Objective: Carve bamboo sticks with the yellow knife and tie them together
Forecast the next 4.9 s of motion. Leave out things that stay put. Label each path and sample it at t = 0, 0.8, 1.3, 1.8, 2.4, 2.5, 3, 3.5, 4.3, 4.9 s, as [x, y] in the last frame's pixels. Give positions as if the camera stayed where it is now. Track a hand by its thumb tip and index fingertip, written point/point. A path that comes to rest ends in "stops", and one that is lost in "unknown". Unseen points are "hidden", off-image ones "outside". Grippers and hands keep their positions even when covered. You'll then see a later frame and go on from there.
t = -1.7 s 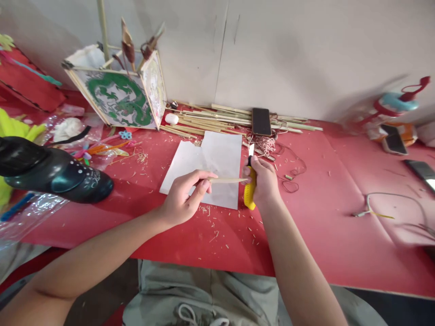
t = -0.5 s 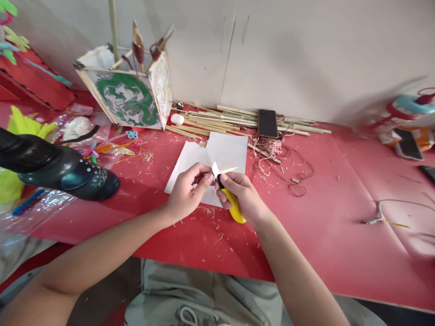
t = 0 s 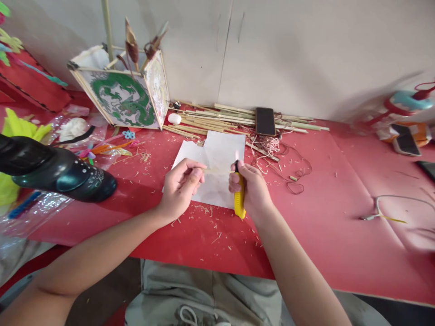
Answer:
yellow utility knife: [239, 192] [233, 190] [225, 198] [244, 186] [232, 193] [233, 194] [235, 191] [235, 188] [227, 199] [246, 188]
short bamboo strip: [212, 171] [204, 162] [210, 168] [210, 173] [209, 171] [213, 174] [212, 180] [212, 180] [209, 175] [217, 187]
left hand: [201, 171]/[203, 171] [197, 162]/[197, 161] [207, 173]/[201, 173] [208, 177]/[204, 178] [207, 177]/[205, 179] [209, 180]/[208, 184] [216, 188]/[216, 181] [214, 175]/[210, 184] [211, 176]/[210, 182] [217, 188]/[217, 192]
right hand: [236, 159]/[235, 170] [232, 161]/[229, 173] [213, 175]/[213, 189] [244, 156]/[242, 167] [223, 165]/[220, 175] [222, 165]/[221, 174] [222, 170]/[227, 168] [232, 162]/[229, 169] [214, 174]/[216, 190] [240, 155]/[240, 171]

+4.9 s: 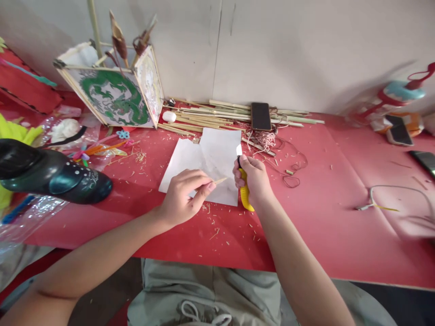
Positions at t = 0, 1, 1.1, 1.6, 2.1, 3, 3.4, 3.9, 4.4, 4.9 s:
yellow utility knife: [243, 183] [223, 196] [223, 196] [224, 197] [224, 197] [221, 194] [223, 196] [225, 201] [222, 202] [227, 202]
short bamboo strip: [213, 183] [203, 172] [203, 172] [204, 174] [204, 174] [203, 170] [201, 172] [201, 173] [197, 174] [202, 174]
left hand: [214, 184]/[213, 189] [208, 175]/[206, 184] [208, 175]/[205, 184] [210, 177]/[205, 185] [209, 176]/[201, 187] [209, 173]/[203, 183] [206, 174]/[204, 182] [207, 175]/[204, 183] [204, 176]/[200, 185] [207, 175]/[202, 184]
right hand: [236, 151]/[236, 167] [209, 172]/[210, 188] [209, 173]/[210, 188] [210, 175]/[212, 192] [210, 174]/[211, 191] [209, 168]/[209, 186] [209, 170]/[208, 185] [209, 174]/[209, 185] [206, 177]/[205, 186] [209, 174]/[209, 186]

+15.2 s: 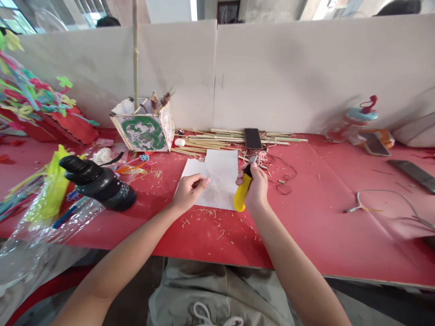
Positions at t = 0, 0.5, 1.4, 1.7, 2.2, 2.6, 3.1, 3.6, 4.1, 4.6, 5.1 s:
yellow utility knife: [243, 187] [268, 162] [266, 184] stops
short bamboo strip: [205, 180] [203, 177] [205, 185] [217, 181] [211, 186] [212, 188] [216, 184] [217, 181] [224, 178] [232, 176] [233, 172]
left hand: [210, 181]/[201, 190] [206, 176]/[207, 185] [209, 176]/[206, 178] [202, 175]/[202, 173] [203, 182]/[203, 181] [202, 182]/[204, 181] [202, 182]/[204, 181] [202, 181]/[204, 181] [202, 181]/[204, 180] [202, 180]/[204, 180] [204, 148]/[208, 148]
right hand: [255, 159]/[246, 168] [259, 161]/[256, 162] [211, 189]/[208, 183] [220, 185]/[217, 183] [219, 189]/[216, 188] [220, 190]/[215, 188] [223, 188]/[219, 187] [225, 185]/[221, 183] [229, 183]/[225, 182] [235, 180]/[232, 180] [235, 177]/[231, 174]

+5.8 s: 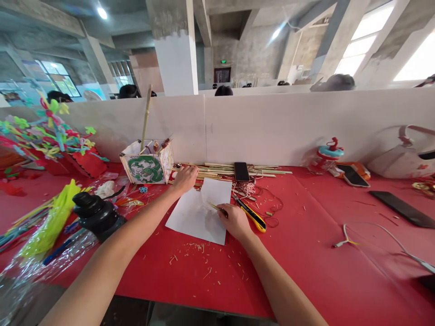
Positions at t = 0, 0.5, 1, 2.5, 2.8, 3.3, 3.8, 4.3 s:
short bamboo strip: [215, 206] [204, 220] [204, 220] [204, 220] [204, 220] [204, 220] [204, 220] [207, 216]
long bamboo stick: [193, 173] [189, 196] [189, 197] [185, 206] [185, 205] [184, 204] [180, 203] [172, 200]
left hand: [197, 173]/[199, 173] [195, 200]/[197, 195] [196, 201]/[197, 196] [206, 208]/[208, 209] [207, 208]/[208, 209] [208, 210]/[208, 210] [208, 209]/[208, 209] [196, 196]/[197, 198]
right hand: [220, 212]/[216, 208] [219, 206]/[216, 203] [222, 206]/[219, 200] [210, 211]/[213, 211] [210, 211]/[212, 213] [211, 214]/[211, 213] [210, 213]/[211, 212] [210, 220]/[210, 219]

